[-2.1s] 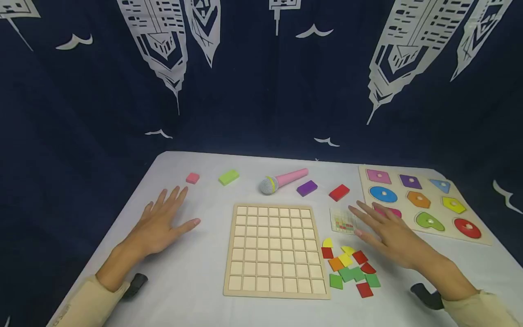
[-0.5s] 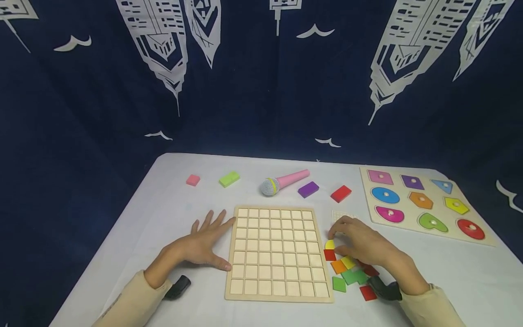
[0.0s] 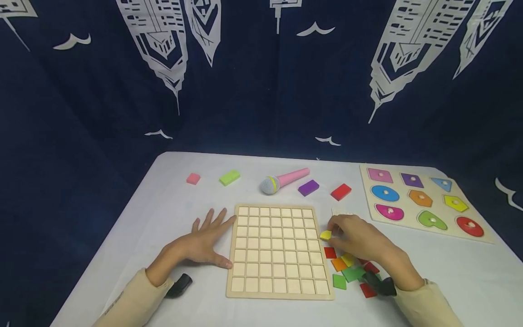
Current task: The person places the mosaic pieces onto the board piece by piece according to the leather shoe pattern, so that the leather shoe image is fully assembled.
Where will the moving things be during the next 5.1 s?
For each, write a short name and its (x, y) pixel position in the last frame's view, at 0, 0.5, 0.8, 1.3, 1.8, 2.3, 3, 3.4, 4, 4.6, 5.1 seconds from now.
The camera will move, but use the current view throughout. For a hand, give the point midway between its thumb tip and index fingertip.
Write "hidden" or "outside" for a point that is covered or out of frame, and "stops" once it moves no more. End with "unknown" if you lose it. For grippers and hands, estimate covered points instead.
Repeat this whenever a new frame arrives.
yellow quarter-circle tile: (325, 235) (293, 234) (276, 235) (256, 240) (253, 244) stops
yellow quarter-circle tile: (352, 251) (352, 251) (352, 251) (352, 251) (352, 251) (352, 251) hidden hidden (350, 250) (350, 249) (342, 244)
right hand: (333, 239) (302, 236) (286, 236) (266, 241) (262, 245) (262, 243) (306, 246) (341, 249) (354, 252) (354, 252) (344, 245)

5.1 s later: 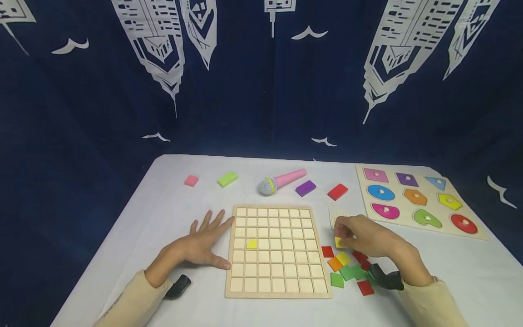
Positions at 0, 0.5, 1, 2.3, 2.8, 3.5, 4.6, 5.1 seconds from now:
yellow quarter-circle tile: (339, 243) (308, 239) (278, 239) (275, 245) stops
yellow square tile: (344, 259) (344, 259) hidden hidden hidden (343, 257) (274, 254) (263, 257)
right hand: (341, 244) (311, 236) (284, 237) (284, 248) (320, 250) (343, 259) (282, 256) (270, 261)

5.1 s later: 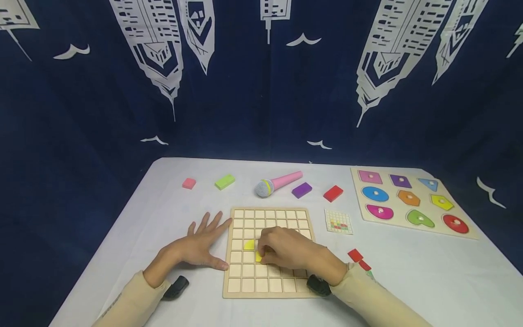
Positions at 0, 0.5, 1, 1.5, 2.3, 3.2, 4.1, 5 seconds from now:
orange square tile: (329, 264) (329, 264) (329, 264) (329, 264) (330, 263) (285, 250) (248, 256) (247, 257)
right hand: (267, 261) (278, 264) (311, 257) (329, 263) (334, 267) (289, 249) (253, 253) (255, 262)

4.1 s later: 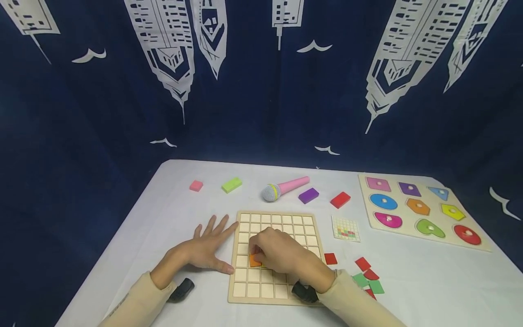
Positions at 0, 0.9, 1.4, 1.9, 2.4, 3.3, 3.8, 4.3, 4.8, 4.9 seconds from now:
green square tile: (351, 282) (351, 282) (351, 282) (351, 282) (351, 282) (348, 272) (304, 261) (257, 271) (254, 275) (253, 275)
right hand: (260, 257) (262, 267) (296, 267) (343, 265) (352, 280) (348, 276) (307, 260) (263, 269) (266, 278) (266, 281)

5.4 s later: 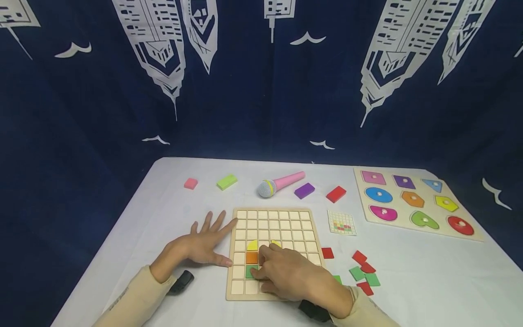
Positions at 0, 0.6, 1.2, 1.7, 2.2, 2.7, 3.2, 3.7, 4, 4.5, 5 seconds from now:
red square tile: (328, 253) (328, 253) (327, 251) (328, 248) (301, 250) (276, 263) (267, 269) stops
right hand: (262, 284) (325, 253) (334, 254) (333, 252) (308, 255) (284, 266) (275, 273) (273, 278) (277, 277) (321, 261) (349, 253)

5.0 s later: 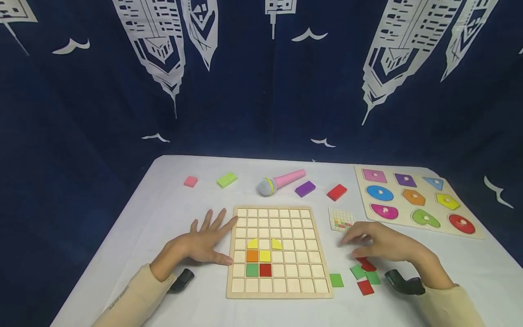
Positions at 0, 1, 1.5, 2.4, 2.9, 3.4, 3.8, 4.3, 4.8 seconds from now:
red square tile: (361, 259) (356, 252) (342, 248) (282, 269) stops
right hand: (350, 252) (361, 254) (347, 251) (290, 267) (288, 268) (288, 269) (287, 272) (304, 276) (341, 278)

